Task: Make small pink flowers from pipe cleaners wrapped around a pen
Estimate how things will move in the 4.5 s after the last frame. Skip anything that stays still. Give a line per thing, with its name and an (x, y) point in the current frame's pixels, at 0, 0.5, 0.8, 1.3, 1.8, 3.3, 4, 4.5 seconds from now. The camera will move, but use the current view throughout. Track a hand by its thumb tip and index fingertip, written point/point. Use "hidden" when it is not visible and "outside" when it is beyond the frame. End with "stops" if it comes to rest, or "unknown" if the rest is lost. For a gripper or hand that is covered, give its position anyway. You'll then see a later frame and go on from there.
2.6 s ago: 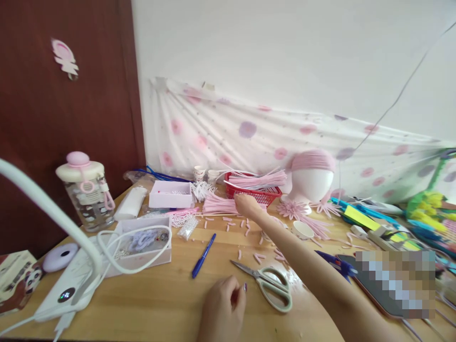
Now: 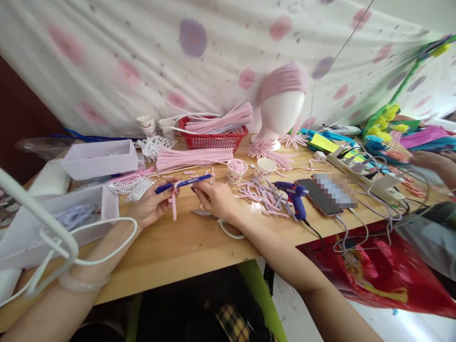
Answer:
blue pen: (182, 183) (190, 190) (193, 194) (188, 194) (187, 196) (193, 197) (195, 199) (186, 186)
pink pipe cleaner: (174, 198) (184, 199) (188, 200) (186, 201) (190, 194) (195, 197) (194, 198) (184, 187)
left hand: (179, 191)/(178, 181) (190, 197)/(192, 187) (192, 197)/(192, 192) (192, 199)/(188, 194) (191, 204)/(189, 196) (194, 201)/(190, 195) (191, 201)/(188, 199) (185, 190)/(187, 184)
right hand: (195, 191)/(193, 192) (192, 206)/(188, 211) (194, 212)/(190, 215) (198, 195)/(199, 199) (202, 187)/(197, 188) (202, 182)/(201, 186) (198, 184)/(202, 190) (193, 198)/(191, 207)

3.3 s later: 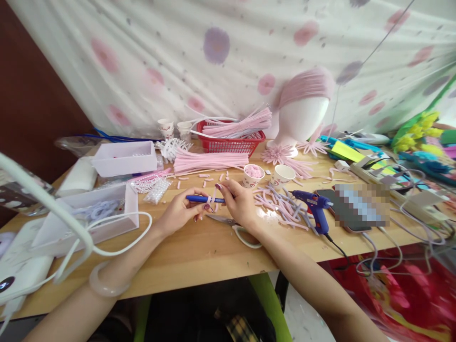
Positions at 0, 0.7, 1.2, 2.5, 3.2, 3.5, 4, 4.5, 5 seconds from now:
blue pen: (210, 200) (213, 204) (204, 190) (204, 188) (204, 192) stops
pink pipe cleaner: (212, 201) (211, 202) (202, 191) (202, 188) (203, 192) stops
left hand: (212, 205)/(207, 198) (210, 205)/(205, 202) (203, 193)/(204, 187) (200, 194)/(201, 188) (205, 199)/(203, 189) (206, 198)/(203, 189) (205, 198)/(198, 190) (204, 197)/(201, 191) (206, 199)/(205, 192)
right hand: (220, 186)/(217, 190) (217, 188)/(219, 194) (211, 202)/(208, 211) (214, 192)/(211, 204) (211, 188)/(211, 212) (208, 193)/(210, 212) (209, 195)/(211, 210) (209, 198)/(212, 211) (211, 205)/(214, 214)

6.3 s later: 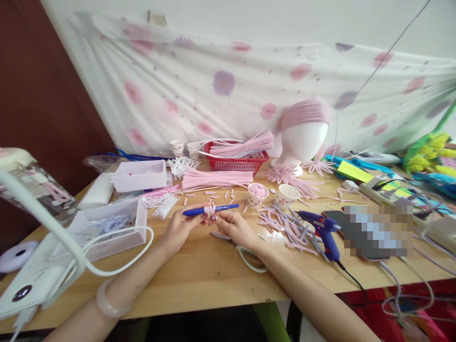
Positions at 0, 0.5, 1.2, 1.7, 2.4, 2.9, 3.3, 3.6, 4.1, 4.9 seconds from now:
blue pen: (210, 210) (210, 211) (210, 209) (211, 210) (212, 212) (212, 214) (210, 212) (214, 224) (207, 210) (210, 215)
pink pipe cleaner: (209, 210) (209, 212) (208, 210) (210, 212) (211, 214) (210, 215) (209, 213) (213, 224) (205, 210) (209, 215)
left hand: (209, 216)/(210, 207) (210, 217)/(210, 208) (210, 215)/(205, 207) (212, 215)/(211, 207) (211, 217)/(206, 211) (211, 219)/(211, 212) (210, 217)/(212, 212) (213, 230)/(212, 231) (204, 210)/(206, 217) (209, 219)/(207, 216)
right hand: (212, 218)/(209, 227) (210, 220)/(207, 229) (211, 220)/(211, 230) (210, 222)/(210, 229) (213, 223)/(211, 232) (212, 225)/(211, 234) (218, 220)/(216, 228) (222, 212)/(224, 218) (215, 217)/(218, 224) (211, 226)/(217, 236)

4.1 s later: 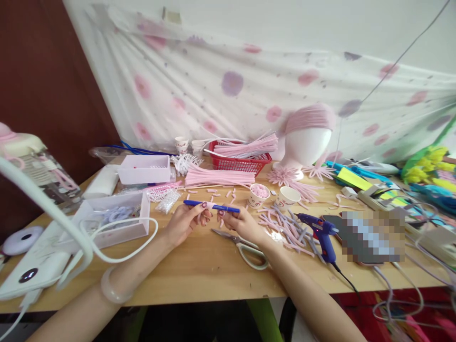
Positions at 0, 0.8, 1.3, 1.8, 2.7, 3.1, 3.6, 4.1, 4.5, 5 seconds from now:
blue pen: (211, 206) (213, 211) (216, 212) (216, 211) (218, 210) (220, 206) (220, 205) (222, 209) (203, 196) (200, 199)
pink pipe cleaner: (209, 206) (212, 211) (215, 213) (215, 211) (217, 210) (218, 208) (221, 206) (222, 209) (243, 192) (227, 207)
left hand: (209, 205)/(209, 213) (212, 215)/(210, 212) (214, 215)/(214, 216) (214, 217)/(213, 215) (216, 216)/(212, 213) (214, 216)/(213, 213) (216, 218)/(214, 214) (212, 214)/(210, 225) (199, 201)/(195, 214) (212, 215)/(217, 205)
right hand: (219, 213)/(220, 220) (215, 222)/(219, 231) (220, 210)/(222, 220) (224, 202)/(228, 223) (220, 214)/(220, 218) (223, 206)/(218, 215) (223, 205)/(220, 210) (218, 209)/(220, 218) (241, 188)/(238, 197) (222, 208)/(219, 217)

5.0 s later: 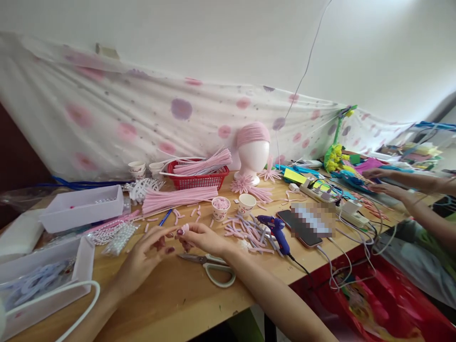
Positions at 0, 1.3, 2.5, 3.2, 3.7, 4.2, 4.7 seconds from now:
pink pipe cleaner: (185, 229) (179, 260) (175, 256) (175, 258) (172, 252) (169, 241) (171, 240)
left hand: (170, 242)/(176, 228) (180, 258)/(181, 257) (175, 263)/(174, 261) (165, 269)/(166, 266) (175, 257)/(173, 254) (167, 244)/(165, 244) (170, 246)/(169, 243)
right hand: (177, 232)/(179, 241) (165, 253)/(172, 268) (174, 252)/(179, 263) (181, 248)/(181, 252) (169, 263)/(173, 262) (173, 243)/(172, 247) (176, 240)/(181, 242)

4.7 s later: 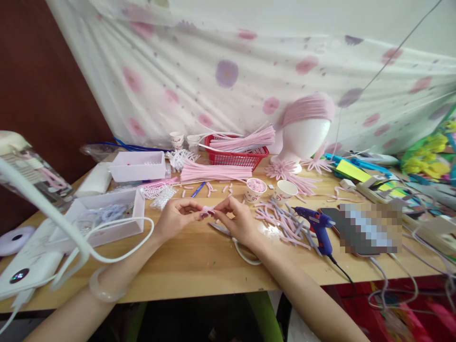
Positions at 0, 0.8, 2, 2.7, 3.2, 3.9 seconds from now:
pink pipe cleaner: (208, 210) (210, 208) (211, 211) (212, 223) (212, 228) (210, 217)
left hand: (207, 215)/(205, 212) (205, 212)/(208, 207) (208, 213)/(212, 210) (211, 223)/(210, 220) (210, 226)/(206, 225) (209, 225)/(205, 226)
right hand: (213, 211)/(216, 214) (214, 215)/(212, 217) (215, 215)/(219, 226) (209, 211)/(219, 222) (209, 218)/(218, 230) (215, 203)/(224, 216)

